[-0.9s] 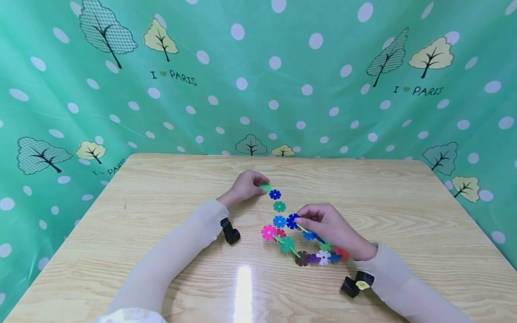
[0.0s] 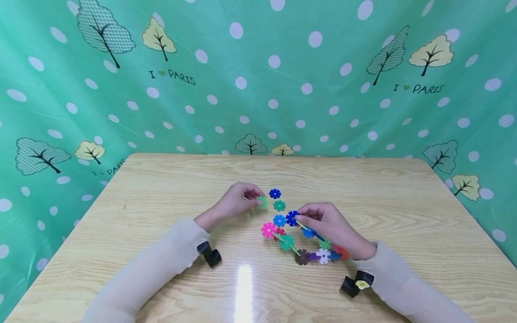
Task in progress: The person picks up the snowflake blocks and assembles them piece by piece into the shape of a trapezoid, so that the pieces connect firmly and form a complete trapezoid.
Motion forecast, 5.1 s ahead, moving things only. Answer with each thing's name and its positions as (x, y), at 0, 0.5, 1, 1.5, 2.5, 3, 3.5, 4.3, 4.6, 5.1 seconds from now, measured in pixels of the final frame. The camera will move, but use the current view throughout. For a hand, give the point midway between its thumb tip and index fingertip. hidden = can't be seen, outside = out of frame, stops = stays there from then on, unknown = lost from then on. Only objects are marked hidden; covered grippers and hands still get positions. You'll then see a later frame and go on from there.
multicolored snowflake block assembly: (307, 244) (307, 244) (309, 246) (309, 246) (312, 250) stops
light green snowflake block: (263, 203) (280, 209) (284, 214) (287, 217) (289, 221) (290, 222) (293, 223) (294, 222) stops
dark blue snowflake block: (275, 193) (275, 193) (275, 193) (275, 193) (275, 193) (275, 193) (275, 193) (273, 196) (266, 199) (272, 205)
left hand: (260, 202) (277, 211) (281, 214) (281, 218) (279, 215) (268, 195) (273, 193) (271, 196) (265, 198) (269, 204)

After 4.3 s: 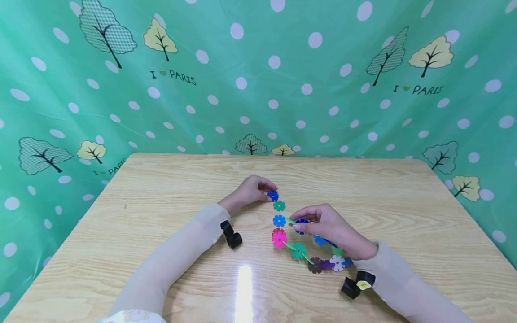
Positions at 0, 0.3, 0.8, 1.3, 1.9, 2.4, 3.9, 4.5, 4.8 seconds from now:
multicolored snowflake block assembly: (316, 251) (316, 250) (315, 249) (315, 247) (313, 247) (313, 247) (301, 260) (306, 260) (306, 259)
dark blue snowflake block: (273, 196) (266, 199) (272, 205) (281, 209) (282, 208) (285, 210) (286, 208) (292, 207) (294, 206)
left hand: (271, 196) (265, 198) (268, 204) (278, 208) (281, 208) (283, 210) (285, 204) (276, 198) (277, 206)
right hand: (290, 223) (291, 222) (292, 221) (290, 219) (291, 218) (291, 219) (290, 216) (294, 213) (297, 210)

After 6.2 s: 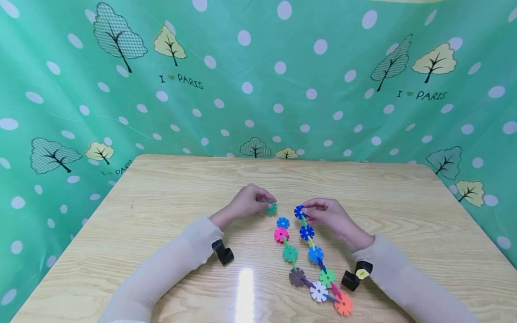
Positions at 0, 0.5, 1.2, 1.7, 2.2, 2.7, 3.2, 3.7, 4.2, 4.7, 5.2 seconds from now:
multicolored snowflake block assembly: (309, 264) (301, 264) (286, 264) (272, 267) (270, 269) (266, 270) (267, 274) (269, 272) (271, 268) stops
light green snowflake block: (304, 223) (299, 222) (295, 225) (292, 231) (292, 234) (291, 238) (294, 243) (296, 242) (297, 239) (298, 236) (298, 235)
dark blue snowflake block: (300, 212) (297, 213) (296, 215) (296, 221) (296, 224) (295, 229) (297, 233) (300, 232) (302, 230) stops
green snowflake block: (271, 209) (288, 218) (289, 218) (287, 221) (289, 224) (287, 230) (287, 237) (290, 235) (292, 231) (292, 229) (292, 227)
light blue snowflake block: (283, 223) (283, 223) (283, 223) (283, 223) (283, 223) (283, 223) (283, 223) (280, 221) (272, 216) (276, 221) (280, 226)
left hand: (271, 207) (283, 217) (283, 219) (283, 227) (286, 230) (282, 220) (279, 218) (279, 222) (271, 220) (275, 221) (279, 223)
right hand: (301, 211) (299, 211) (299, 214) (296, 221) (297, 226) (295, 229) (297, 234) (299, 230) (300, 229) stops

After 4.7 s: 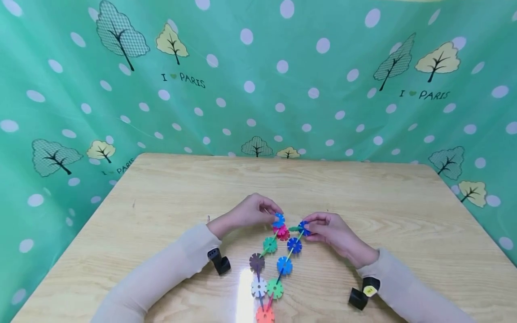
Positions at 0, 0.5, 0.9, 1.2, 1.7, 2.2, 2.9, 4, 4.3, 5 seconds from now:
multicolored snowflake block assembly: (273, 266) (273, 265) (273, 263) (273, 261) (270, 258) (268, 256) (270, 258) (282, 249) (289, 246) (316, 247)
light green snowflake block: (300, 236) (300, 234) (302, 234) (303, 232) (302, 233) (301, 233) (305, 238) (319, 238) (326, 236) (353, 239)
dark blue snowflake block: (305, 228) (305, 226) (307, 226) (308, 224) (307, 225) (307, 225) (311, 233) (327, 236) (335, 234) (362, 236)
green snowflake block: (294, 229) (294, 226) (296, 226) (298, 224) (298, 224) (298, 224) (305, 229) (319, 230) (327, 228) (354, 230)
light blue snowflake block: (278, 220) (282, 225) (284, 224) (286, 223) (288, 222) (288, 224) (293, 226) (310, 223) (318, 222) (345, 225)
left hand: (277, 220) (281, 223) (283, 222) (284, 222) (285, 221) (286, 221) (289, 224) (278, 214) (278, 222) (290, 235)
right hand: (302, 227) (303, 226) (305, 224) (307, 223) (307, 224) (306, 225) (299, 224) (312, 225) (320, 223) (348, 225)

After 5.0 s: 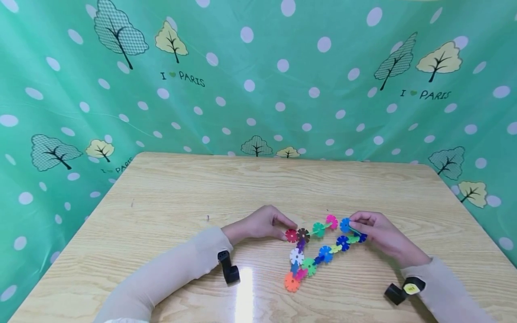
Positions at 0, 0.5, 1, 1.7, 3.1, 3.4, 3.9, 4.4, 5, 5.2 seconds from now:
multicolored snowflake block assembly: (316, 248) (315, 248) (311, 249) (292, 250) (281, 252) (278, 251) (279, 251) (277, 253) (280, 257) (280, 258)
light green snowflake block: (353, 240) (353, 239) (348, 239) (328, 237) (316, 236) (315, 238) (316, 239) (314, 241) (317, 244) (317, 245)
dark blue snowflake block: (362, 237) (361, 236) (357, 236) (337, 234) (324, 231) (324, 235) (326, 237) (323, 238) (326, 241) (326, 241)
green snowflake block: (354, 231) (353, 230) (349, 230) (328, 227) (315, 226) (314, 229) (315, 230) (313, 232) (317, 236) (316, 236)
light blue snowflake block: (346, 225) (344, 225) (340, 225) (318, 222) (304, 222) (304, 224) (305, 225) (302, 227) (306, 232) (306, 232)
red snowflake block: (291, 235) (289, 236) (280, 239) (281, 218) (296, 219) (296, 219) (296, 221) (293, 223) (298, 227) (298, 229)
left hand: (290, 235) (288, 237) (278, 240) (275, 219) (289, 220) (290, 221) (291, 225) (289, 226) (296, 223) (297, 228)
right hand: (348, 225) (347, 225) (341, 225) (318, 222) (304, 220) (302, 221) (304, 224) (301, 226) (303, 229) (303, 230)

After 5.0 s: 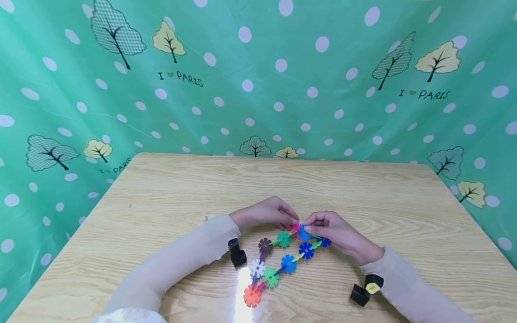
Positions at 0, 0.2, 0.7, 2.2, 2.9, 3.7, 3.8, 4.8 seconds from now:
multicolored snowflake block assembly: (279, 257) (278, 259) (277, 262) (281, 268) (282, 268) (280, 269) (280, 269) (286, 227)
dark blue snowflake block: (325, 241) (324, 242) (324, 242) (327, 245) (330, 250) (329, 251) (329, 251) (329, 242)
light blue snowflake block: (305, 232) (304, 232) (302, 234) (305, 237) (308, 242) (307, 242) (307, 242) (314, 225)
red snowflake block: (296, 228) (295, 230) (293, 230) (293, 230) (297, 233) (296, 234) (296, 234) (308, 215)
left hand: (294, 224) (296, 228) (283, 222) (281, 226) (286, 228) (286, 229) (286, 229) (253, 224)
right hand: (302, 230) (302, 231) (298, 228) (294, 230) (295, 236) (294, 235) (294, 235) (308, 214)

